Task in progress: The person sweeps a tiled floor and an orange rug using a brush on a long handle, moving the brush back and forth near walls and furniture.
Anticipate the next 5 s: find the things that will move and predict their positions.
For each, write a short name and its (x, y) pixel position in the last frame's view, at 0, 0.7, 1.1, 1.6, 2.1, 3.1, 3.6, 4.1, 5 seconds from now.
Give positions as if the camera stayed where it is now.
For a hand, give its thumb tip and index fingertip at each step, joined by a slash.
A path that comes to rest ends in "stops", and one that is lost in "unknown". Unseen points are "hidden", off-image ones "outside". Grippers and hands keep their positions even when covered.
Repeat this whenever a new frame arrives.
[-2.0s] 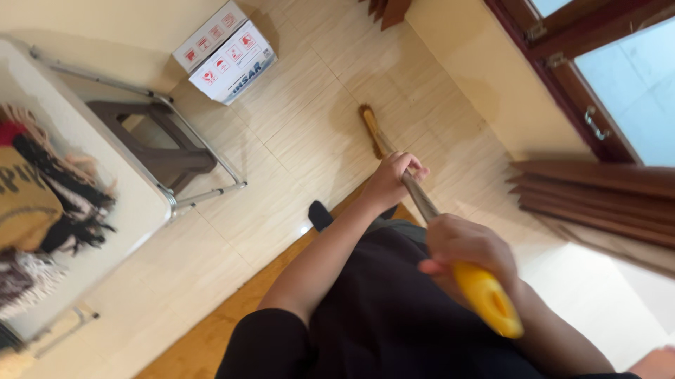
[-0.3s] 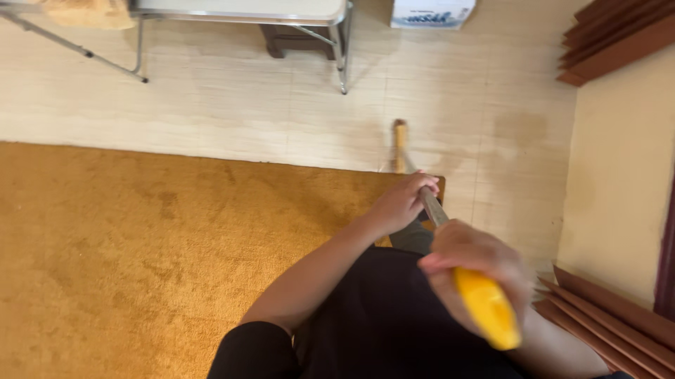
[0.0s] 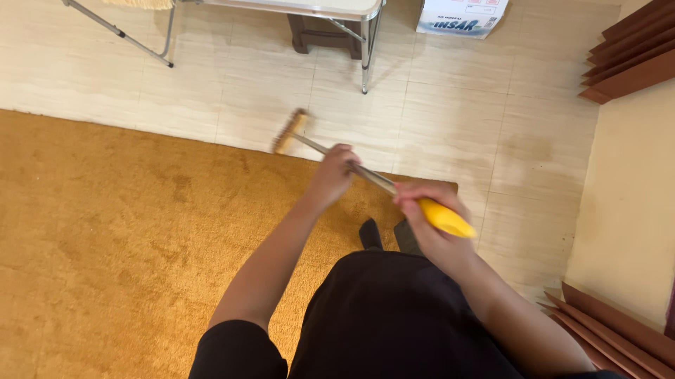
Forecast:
long-handled brush with yellow grip: (364, 173) (422, 188) (517, 181) (508, 157) (655, 155) outside (611, 93) (648, 88) (602, 77)
left hand: (354, 171)/(362, 167) (434, 173)/(440, 173) (496, 161)/(511, 165) (485, 148)/(495, 146) (591, 154)/(617, 157) (622, 153)/(639, 149) (552, 129)/(535, 110) (624, 123)/(597, 112) (566, 99)/(541, 88)
right hand: (406, 205)/(407, 197) (401, 256)/(390, 245) (545, 250)/(571, 260) (556, 201)/(564, 202) outside outside outside (625, 59)/(650, 47) outside

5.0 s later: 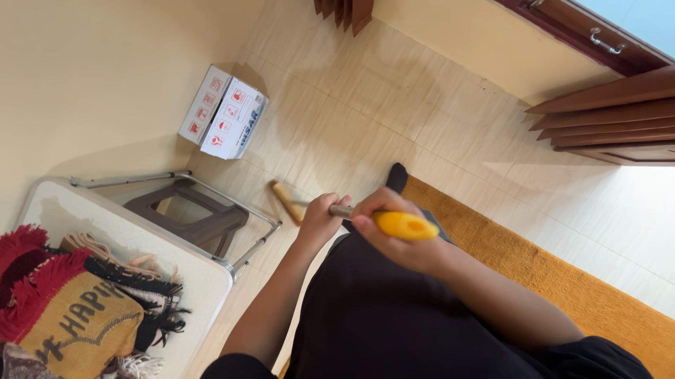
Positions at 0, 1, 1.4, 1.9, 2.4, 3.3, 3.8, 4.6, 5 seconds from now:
long-handled brush with yellow grip: (341, 211) (392, 209) (324, 243) (345, 202) (324, 222) (430, 70) (319, 16) outside outside
left hand: (351, 197)/(334, 210) (409, 188)/(393, 191) (326, 220)/(324, 226) (355, 173)/(355, 177) (326, 201)/(326, 206) (425, 66)/(420, 60) (330, 21)/(324, 27) (309, 21)/(325, 18) outside
right hand: (359, 224)/(364, 218) (419, 283)/(432, 263) (344, 253)/(347, 243) (347, 246)/(347, 234) (366, 226)/(364, 205) (504, 74)/(504, 65) (336, 6)/(345, 3) outside outside

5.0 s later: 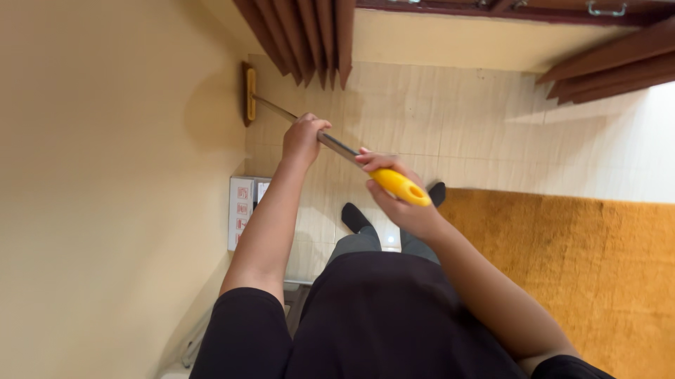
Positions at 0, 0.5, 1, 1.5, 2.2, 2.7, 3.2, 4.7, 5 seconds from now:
long-handled brush with yellow grip: (333, 144) (360, 155) (396, 166) (337, 109) (374, 96) (326, 57) (362, 81) (454, 230) (458, 234)
left hand: (320, 132)/(329, 128) (348, 142)/(359, 134) (382, 152)/(397, 141) (322, 92)/(328, 88) (362, 86)/(368, 78) (309, 49)/(313, 42) (358, 75)/(360, 76) (420, 222)/(421, 214) (429, 221)/(419, 222)
right hand: (370, 182)/(367, 168) (386, 198)/(393, 196) (447, 251)/(457, 243) (374, 135)/(388, 136) (407, 93)/(428, 107) (356, 49)/(378, 54) (392, 61)/(411, 78) (586, 286)/(591, 271) (560, 253)/(576, 248)

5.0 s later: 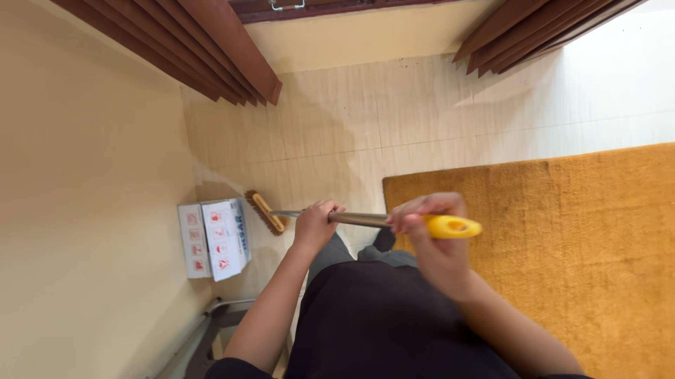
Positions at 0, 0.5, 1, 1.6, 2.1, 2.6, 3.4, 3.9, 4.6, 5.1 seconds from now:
long-handled brush with yellow grip: (350, 218) (436, 206) (463, 239) (400, 229) (398, 229) (354, 263) (381, 331) (428, 288) outside outside
left hand: (344, 210)/(338, 213) (420, 180)/(414, 184) (434, 237)/(436, 232) (393, 203)/(387, 202) (399, 243)/(392, 240) (384, 260)/(379, 271) outside/(409, 377) outside/(471, 353) outside outside
right hand: (410, 218)/(422, 209) (516, 239)/(543, 238) (535, 241)/(556, 241) (426, 313)/(431, 318) (385, 354)/(394, 295) (360, 268)/(387, 245) (360, 303)/(357, 302) (384, 252)/(390, 251) outside/(389, 377) (389, 365)/(398, 365)

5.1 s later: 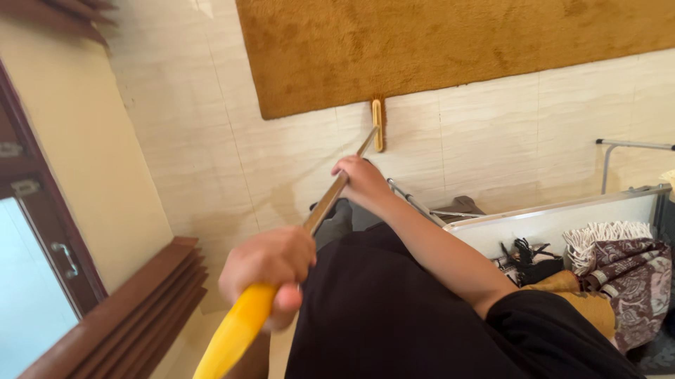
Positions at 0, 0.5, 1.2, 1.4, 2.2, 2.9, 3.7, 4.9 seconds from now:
long-handled brush with yellow grip: (330, 196) (446, 181) (237, 215) (155, 243) (82, 277) (191, 235) (189, 215) (140, 200)
left hand: (301, 290)/(294, 281) (434, 226)/(425, 224) (202, 298)/(172, 327) outside outside (94, 338)/(94, 371) (46, 341)/(70, 357) outside/(61, 326)
right hand: (341, 186)/(339, 174) (455, 169)/(452, 165) (263, 185)/(258, 178) (206, 199)/(202, 196) (157, 221)/(147, 217) (243, 192)/(236, 191) (253, 171)/(241, 174) (186, 155)/(181, 154)

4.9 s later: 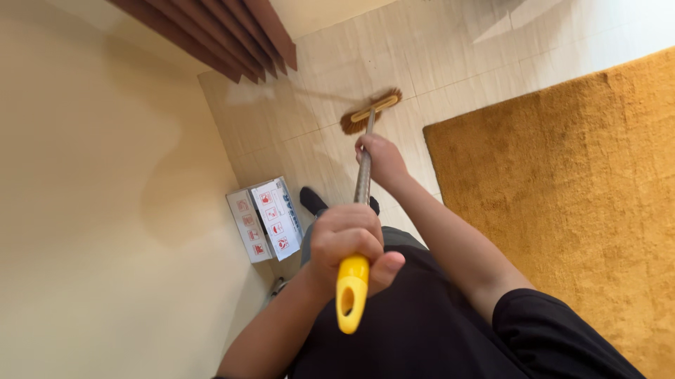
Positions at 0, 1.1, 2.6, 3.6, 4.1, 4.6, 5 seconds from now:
long-handled brush with yellow grip: (364, 179) (286, 188) (320, 148) (299, 200) (279, 308) (310, 301) (320, 297)
white cardboard box with red symbols: (265, 219) (265, 219) (283, 284) (346, 280) (356, 327) stops
left hand: (404, 254)/(368, 257) (301, 274)/(292, 273) (323, 270)/(325, 268) (386, 277)/(387, 274) (348, 290)/(319, 297) (317, 294)/(310, 294) (324, 290)/(322, 286)
right hand: (358, 154)/(359, 151) (272, 208)/(271, 204) (301, 107)/(311, 111) (274, 167)/(291, 176) (273, 302)/(292, 296) (290, 372)/(278, 373) outside/(266, 359)

